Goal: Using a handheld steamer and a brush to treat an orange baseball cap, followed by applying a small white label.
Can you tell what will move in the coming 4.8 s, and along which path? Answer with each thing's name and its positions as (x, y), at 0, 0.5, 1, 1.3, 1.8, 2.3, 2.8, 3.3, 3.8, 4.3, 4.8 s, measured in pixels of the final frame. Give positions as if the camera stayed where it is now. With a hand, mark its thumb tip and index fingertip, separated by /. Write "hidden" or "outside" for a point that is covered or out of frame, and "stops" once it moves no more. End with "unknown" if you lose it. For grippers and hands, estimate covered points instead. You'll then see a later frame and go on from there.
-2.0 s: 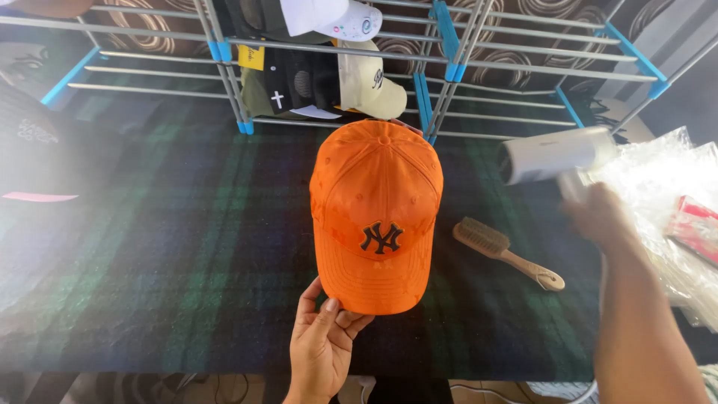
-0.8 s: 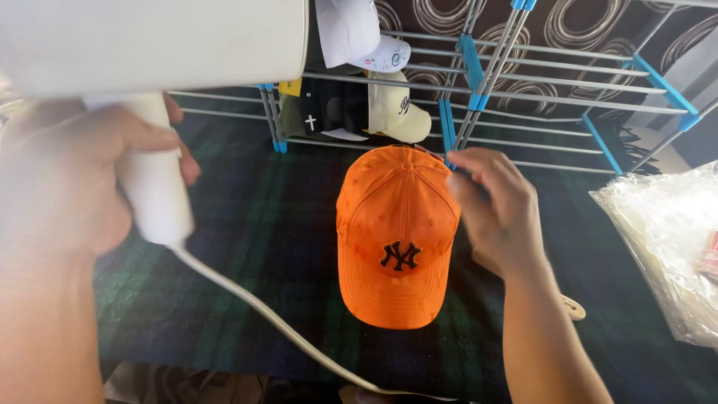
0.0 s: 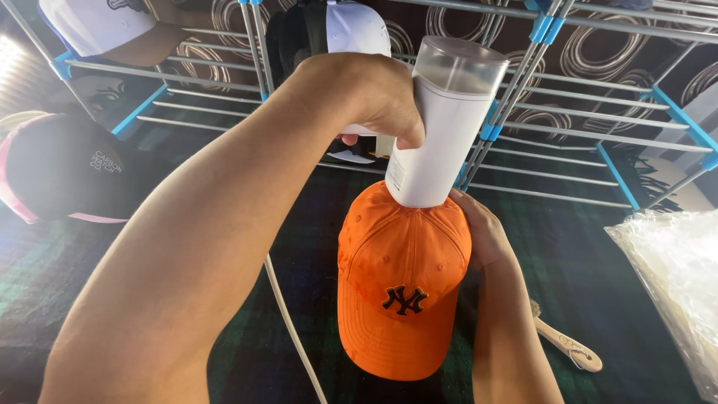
white handheld steamer: (442, 123) (430, 120) (374, 124) (341, 153) (373, 111) (364, 96) (307, 154) (334, 161) (336, 164) (337, 162) (337, 135)
left hand: (409, 144)/(401, 124) (389, 143)/(384, 120) (349, 145)/(333, 145) (323, 178)/(311, 178) (337, 147)/(315, 153) (349, 133)/(338, 116) (331, 189)/(336, 188) (355, 191)/(346, 197) (357, 193)/(353, 194) (355, 193)/(350, 194) (346, 183)/(331, 187)
right hand: (449, 189)/(436, 195) (443, 185)/(430, 188) (456, 192)/(446, 187) (462, 197)/(453, 187) (465, 210)/(451, 195) (462, 210)/(454, 193) (471, 218)/(462, 198) (449, 192)/(427, 183) (457, 185)/(433, 181) (457, 184)/(434, 181) (440, 192)/(425, 183)

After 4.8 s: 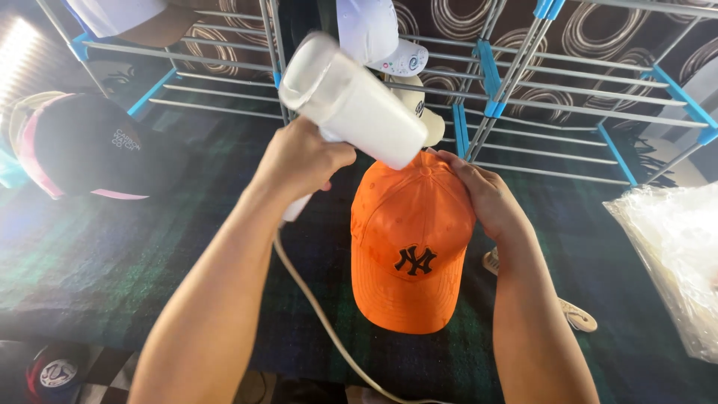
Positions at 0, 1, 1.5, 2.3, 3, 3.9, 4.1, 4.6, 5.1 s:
white handheld steamer: (351, 107) (309, 169) (388, 120) (298, 230) (290, 239) (308, 146) (303, 215) (301, 134) (395, 89)
left hand: (360, 151)/(345, 157) (309, 199)/(303, 205) (372, 165)/(348, 155) (312, 262)/(311, 282) (305, 270)/(295, 288) (305, 188)/(296, 199) (316, 245)/(312, 265) (313, 182)/(294, 182) (365, 114)/(356, 107)
right hand: (447, 159)/(432, 153) (451, 166)/(441, 148) (454, 169)/(448, 155) (459, 171)/(453, 154) (459, 172)/(453, 155) (463, 171)/(458, 157) (464, 172)/(458, 155) (468, 171)/(470, 164) (474, 184)/(464, 178)

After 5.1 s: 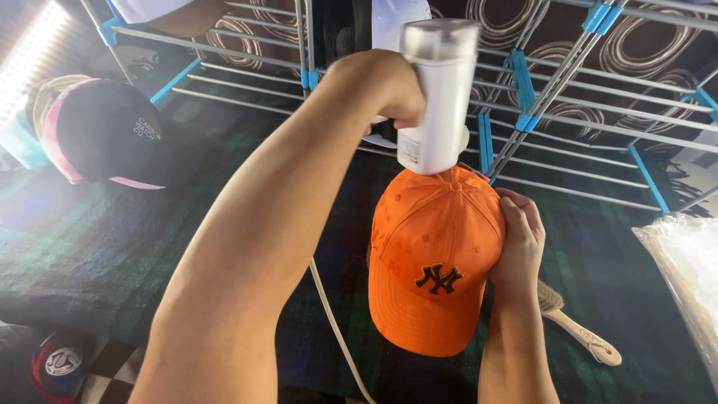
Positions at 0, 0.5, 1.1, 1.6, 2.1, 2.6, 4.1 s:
white handheld steamer: (434, 98) (323, 186) (407, 115) (316, 233) (413, 100) (491, 101) (331, 139)
left hand: (401, 123)/(389, 113) (318, 213)/(305, 214) (370, 154)/(363, 142) (320, 268)/(322, 277) (371, 149)/(371, 140) (446, 114)/(439, 87) (312, 178)/(300, 168)
right hand: (506, 202)/(495, 195) (512, 208)/(498, 191) (510, 218)/(494, 197) (511, 219)/(493, 199) (505, 217)/(490, 196) (500, 220)/(492, 199) (500, 231)/(471, 219)

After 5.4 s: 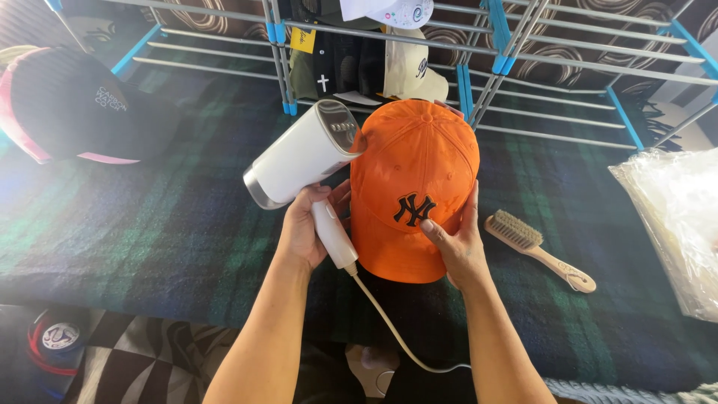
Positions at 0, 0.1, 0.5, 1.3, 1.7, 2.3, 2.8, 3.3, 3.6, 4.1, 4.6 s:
white handheld steamer: (303, 160) (303, 163) (292, 170) (413, 89) (319, 213) (325, 228) (318, 244) (298, 210) (305, 223) (292, 203) (318, 219)
left hand: (329, 189)/(336, 176) (330, 191)/(338, 178) (328, 199)/(324, 193) (366, 145)/(367, 130) (339, 230)/(325, 218) (360, 257)/(369, 266) (353, 263)/(368, 276) (328, 219)/(336, 238) (337, 248)/(329, 229) (321, 218)/(309, 206) (349, 246)/(352, 248)
right hand: (422, 218)/(480, 179) (422, 221)/(478, 181) (414, 231)/(474, 180) (438, 232)/(451, 192) (435, 232)/(442, 190) (436, 232)/(442, 190) (437, 232)/(443, 191) (436, 228)/(458, 188) (436, 231)/(443, 190) stops

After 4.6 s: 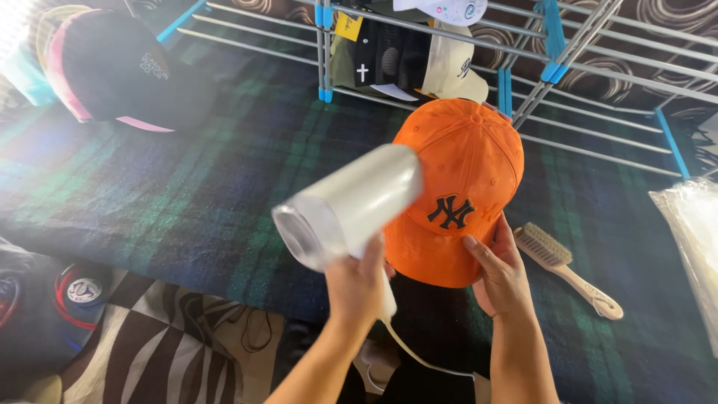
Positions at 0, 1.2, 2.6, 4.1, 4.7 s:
white handheld steamer: (349, 208) (329, 160) (655, 204) (428, 283) (421, 279)
orange baseball cap: (453, 193) (449, 193) (455, 168) (450, 190) (455, 183)
left hand: (378, 238)/(379, 241) (337, 182)/(331, 197) (483, 231)/(515, 167) (394, 298)/(381, 264) (354, 273)/(371, 256)
right hand: (469, 235)/(477, 195) (464, 231)/(490, 194) (470, 243)/(467, 226) (469, 260)/(484, 221) (471, 256)/(484, 213)

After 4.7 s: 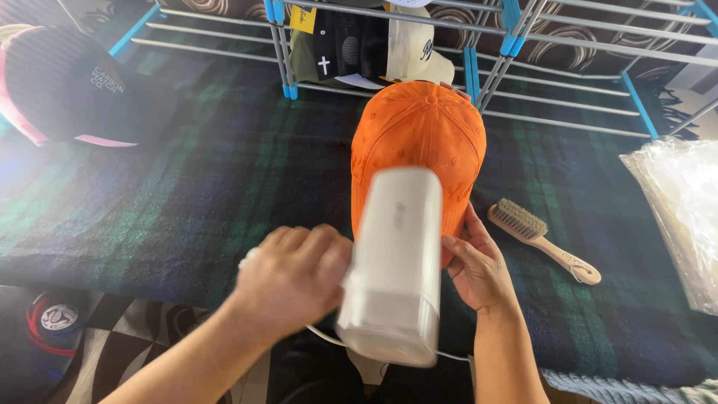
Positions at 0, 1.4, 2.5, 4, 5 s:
white handheld steamer: (393, 266) (333, 246) (553, 110) (552, 232) (511, 249)
left hand: (325, 268)/(340, 249) (326, 276)/(315, 242) (385, 249)/(388, 240) (383, 255)/(379, 251) (385, 255)/(384, 246)
right hand: (445, 237)/(456, 193) (453, 310)/(447, 272) (527, 162)/(545, 112) (514, 253)/(506, 261) (475, 270)/(462, 281)

